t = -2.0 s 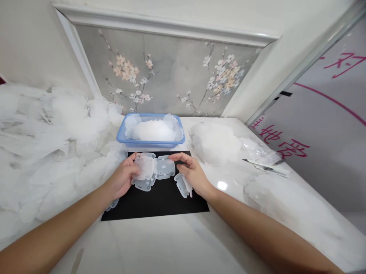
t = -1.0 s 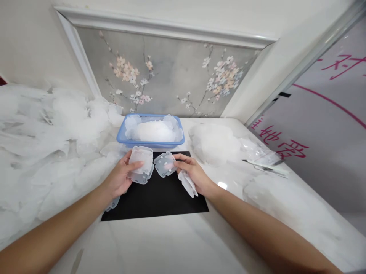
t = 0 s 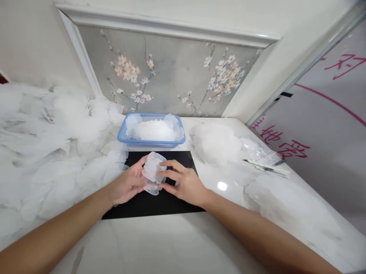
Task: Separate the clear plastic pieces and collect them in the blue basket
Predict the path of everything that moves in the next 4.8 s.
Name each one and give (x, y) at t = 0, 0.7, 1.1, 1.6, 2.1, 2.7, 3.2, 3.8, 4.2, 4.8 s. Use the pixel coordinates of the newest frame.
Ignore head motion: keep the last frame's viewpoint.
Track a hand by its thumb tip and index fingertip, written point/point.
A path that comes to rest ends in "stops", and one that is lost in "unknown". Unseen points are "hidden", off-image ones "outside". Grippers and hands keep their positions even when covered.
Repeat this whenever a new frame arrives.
stack of clear plastic pieces: (153, 173) (152, 174) (154, 177) (155, 182) (155, 186) (155, 193) (141, 185) (135, 188) (136, 189) (152, 173)
bunch of clear plastic pieces: (187, 179) (188, 179) (186, 174) (182, 175) (178, 176) (177, 177) (180, 184) (190, 185) (189, 186) (186, 182)
left hand: (151, 183)/(157, 155) (155, 178)/(159, 159) (152, 182)/(159, 156) (150, 188)/(162, 160) (150, 190)/(160, 156) (153, 192)/(162, 156) (149, 177)/(157, 158) (154, 170)/(157, 167) (156, 170)/(159, 168) (152, 166)/(154, 157)
right hand: (160, 185)/(156, 176) (178, 152)/(178, 158) (182, 149)/(183, 161) (167, 177)/(180, 184) (170, 170)/(171, 165) (170, 171)/(170, 165) (168, 167)/(174, 167) (172, 174)/(168, 166) (170, 172)/(168, 165) (170, 166)/(185, 170)

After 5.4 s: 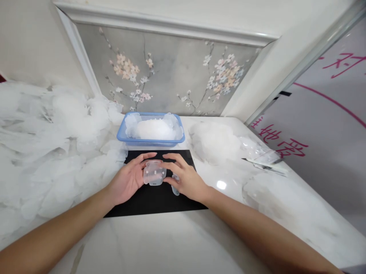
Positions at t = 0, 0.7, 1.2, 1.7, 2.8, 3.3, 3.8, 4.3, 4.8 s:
stack of clear plastic pieces: (154, 173) (154, 171) (164, 172) (165, 170) hidden hidden hidden hidden hidden
bunch of clear plastic pieces: (176, 185) (175, 184) (186, 181) (187, 179) hidden hidden hidden hidden hidden
stack of clear plastic pieces: hidden hidden hidden hidden (148, 181) (141, 179) stops
left hand: (144, 155)/(156, 154) (143, 154)/(155, 153) (114, 180)/(131, 168) (112, 183)/(125, 176) (149, 184)/(151, 170) (152, 171)/(152, 161) (141, 174)/(152, 156) (144, 175)/(153, 156) (150, 172)/(156, 165)
right hand: (165, 178)/(158, 167) (166, 177)/(158, 167) (168, 163)/(166, 162) (172, 161)/(168, 158) (155, 137)/(154, 138) (175, 161)/(173, 160) (178, 158)/(174, 155) (181, 156)/(176, 157) (181, 156)/(176, 157)

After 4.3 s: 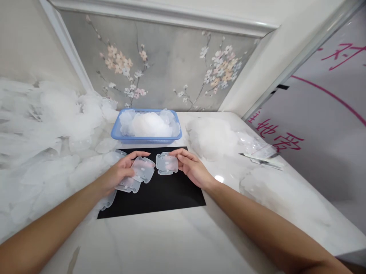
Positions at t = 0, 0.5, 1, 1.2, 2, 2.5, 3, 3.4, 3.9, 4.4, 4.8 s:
stack of clear plastic pieces: (136, 174) (137, 176) (144, 191) (144, 194) (142, 192) (136, 182) (133, 168) (139, 175) (138, 178) (134, 179) (134, 184)
bunch of clear plastic pieces: (167, 163) (167, 163) (153, 168) (154, 169) (156, 169) (158, 167) (161, 166) (169, 161) (166, 160) (160, 181) (164, 173)
left hand: (139, 175)/(149, 155) (146, 172)/(152, 163) (158, 173)/(156, 186) (156, 174)/(159, 187) (152, 179)/(154, 181) (143, 157)/(146, 168) (134, 150)/(139, 150) (140, 158)/(143, 149) (148, 161)/(144, 161) (138, 153)/(141, 166) (145, 161)/(146, 152)
right hand: (177, 154)/(172, 156) (178, 154)/(172, 156) (161, 173)/(158, 162) (162, 173)/(159, 162) (163, 173)/(160, 162) (166, 170)/(164, 160) (168, 167)/(166, 159) (175, 159)/(171, 158) (176, 166)/(165, 159) (158, 172)/(164, 180) (167, 162)/(171, 172)

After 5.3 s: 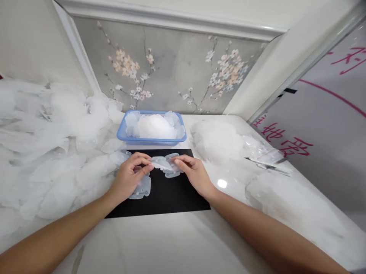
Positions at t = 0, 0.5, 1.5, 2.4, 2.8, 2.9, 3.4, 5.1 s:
stack of clear plastic pieces: (141, 186) (137, 184) (153, 174) (167, 167) hidden hidden hidden hidden
bunch of clear plastic pieces: (172, 166) (179, 152) (183, 169) (191, 180) (188, 175) (186, 177) (166, 188) (182, 188)
clear plastic piece: hidden hidden hidden hidden (150, 181) (150, 181) (147, 183) (161, 175)
left hand: (153, 165)/(152, 168) (150, 159)/(151, 164) (153, 161)/(153, 157) (128, 164)/(131, 168) (151, 175)/(153, 175) (141, 165)/(143, 164) (129, 166)/(129, 167) (101, 138)/(104, 132)
right hand: (174, 161)/(173, 163) (183, 162)/(178, 147) (173, 173)/(167, 162) (174, 164)/(169, 160) (179, 158)/(178, 164) (176, 163)/(184, 169) (155, 195)/(153, 187) (168, 170)/(165, 168)

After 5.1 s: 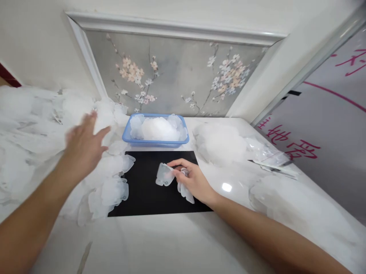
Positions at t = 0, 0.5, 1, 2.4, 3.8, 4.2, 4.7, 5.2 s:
bunch of clear plastic pieces: (185, 188) (187, 184) (193, 180) (183, 176) (191, 179) (186, 179) (179, 186) (191, 183)
clear plastic piece: (165, 175) (167, 169) (170, 162) hidden hidden hidden hidden hidden
clear plastic piece: hidden hidden hidden (158, 171) (169, 169) hidden hidden hidden
clear plastic piece: hidden hidden hidden hidden (140, 179) (155, 173) (158, 172) (167, 171)
left hand: (109, 139)/(111, 134) (109, 148)/(112, 138) (133, 164)/(128, 173) (153, 171)/(158, 159) (141, 175)/(137, 180) (155, 169)/(156, 166) (156, 172)/(159, 162) unknown
right hand: (172, 170)/(169, 168) (174, 166)/(170, 159) (177, 162)/(172, 162) (176, 175)/(171, 165) (176, 161)/(175, 162) (177, 163)/(182, 168) (169, 182)/(165, 171) (175, 163)/(176, 164)

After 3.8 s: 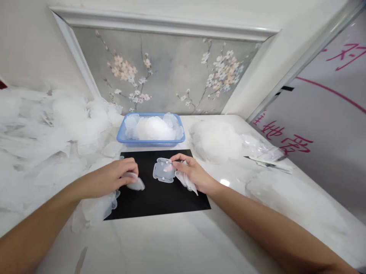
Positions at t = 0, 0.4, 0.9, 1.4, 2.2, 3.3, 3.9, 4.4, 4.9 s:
bunch of clear plastic pieces: (186, 180) (182, 180) (175, 187) (187, 183) (190, 181) (188, 178) (191, 176) (177, 187) (175, 189)
clear plastic piece: (134, 182) (151, 175) (153, 174) (163, 173) (167, 169) (168, 163) (170, 162) hidden hidden
stack of clear plastic pieces: hidden hidden hidden hidden (142, 179) (149, 188) (143, 180) (144, 176) (143, 184)
left hand: (136, 178)/(131, 183) (150, 170)/(152, 167) (150, 174)/(154, 163) unknown
right hand: (171, 162)/(171, 163) (172, 164)/(177, 169) (165, 183)/(161, 172) (170, 164)/(172, 165) (175, 161)/(173, 163) (176, 157)/(179, 158) (178, 156)/(181, 156) (164, 182)/(167, 172) (166, 179)/(162, 176)

